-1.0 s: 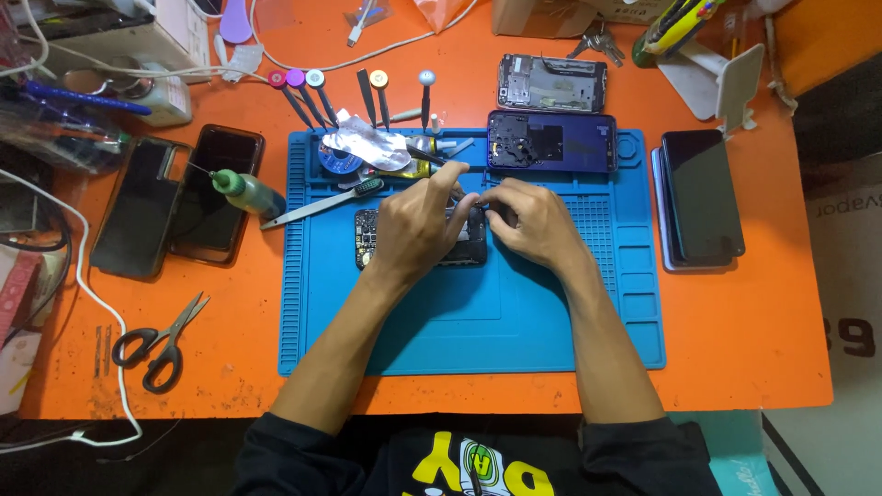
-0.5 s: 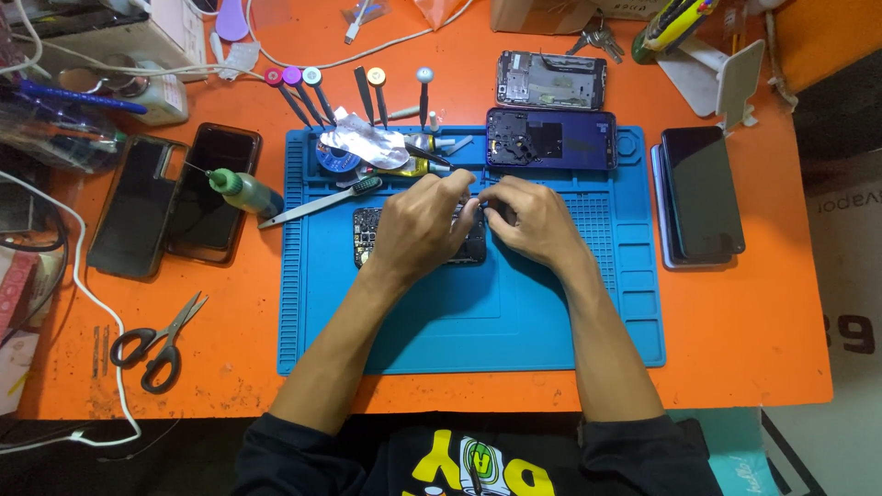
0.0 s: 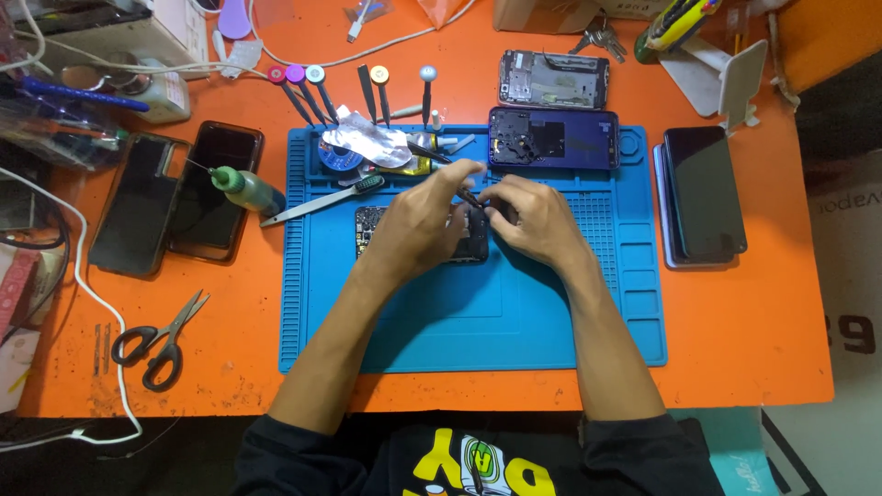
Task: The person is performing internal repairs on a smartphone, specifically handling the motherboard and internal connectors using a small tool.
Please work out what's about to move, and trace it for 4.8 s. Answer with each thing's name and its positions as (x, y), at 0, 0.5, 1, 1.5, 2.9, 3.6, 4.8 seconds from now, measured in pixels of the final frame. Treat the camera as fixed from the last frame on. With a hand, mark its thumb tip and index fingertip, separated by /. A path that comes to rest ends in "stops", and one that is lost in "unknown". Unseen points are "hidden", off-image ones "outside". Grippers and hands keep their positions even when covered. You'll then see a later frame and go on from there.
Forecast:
slim metal precision screwdriver: (469, 198) (460, 192) (434, 181) (445, 208) stops
left hand: (467, 199)/(480, 165) (476, 189)/(466, 174) (458, 180)/(444, 159) (465, 211)/(455, 181) (464, 211)/(455, 176) stops

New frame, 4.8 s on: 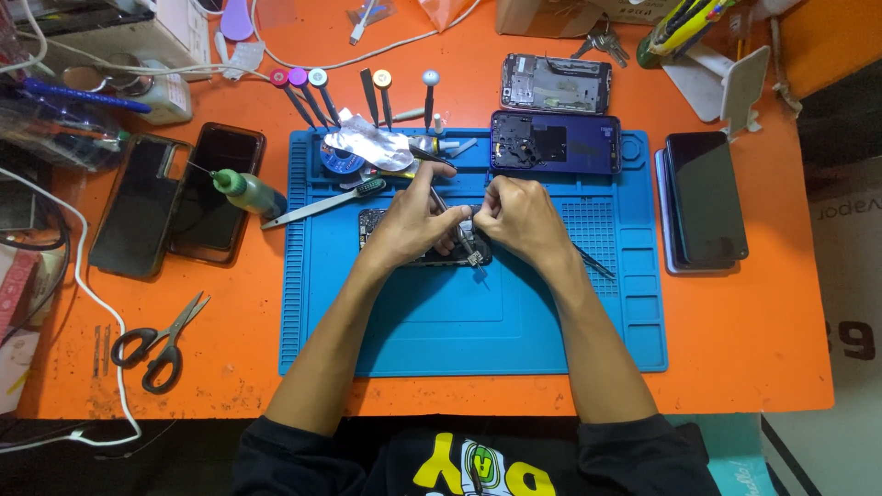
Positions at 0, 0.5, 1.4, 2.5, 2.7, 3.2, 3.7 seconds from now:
left hand: (468, 213)/(459, 175) (467, 213)/(458, 175) (456, 204)/(443, 161) (498, 221)/(516, 206) (493, 217)/(502, 207) (493, 229)/(499, 230) (481, 219)/(483, 218)
right hand: (490, 205)/(489, 212) (492, 202)/(494, 206) (562, 158)/(568, 140) (498, 216)/(494, 209) (491, 212)/(489, 213) (485, 213)/(482, 202) (488, 213)/(482, 203)

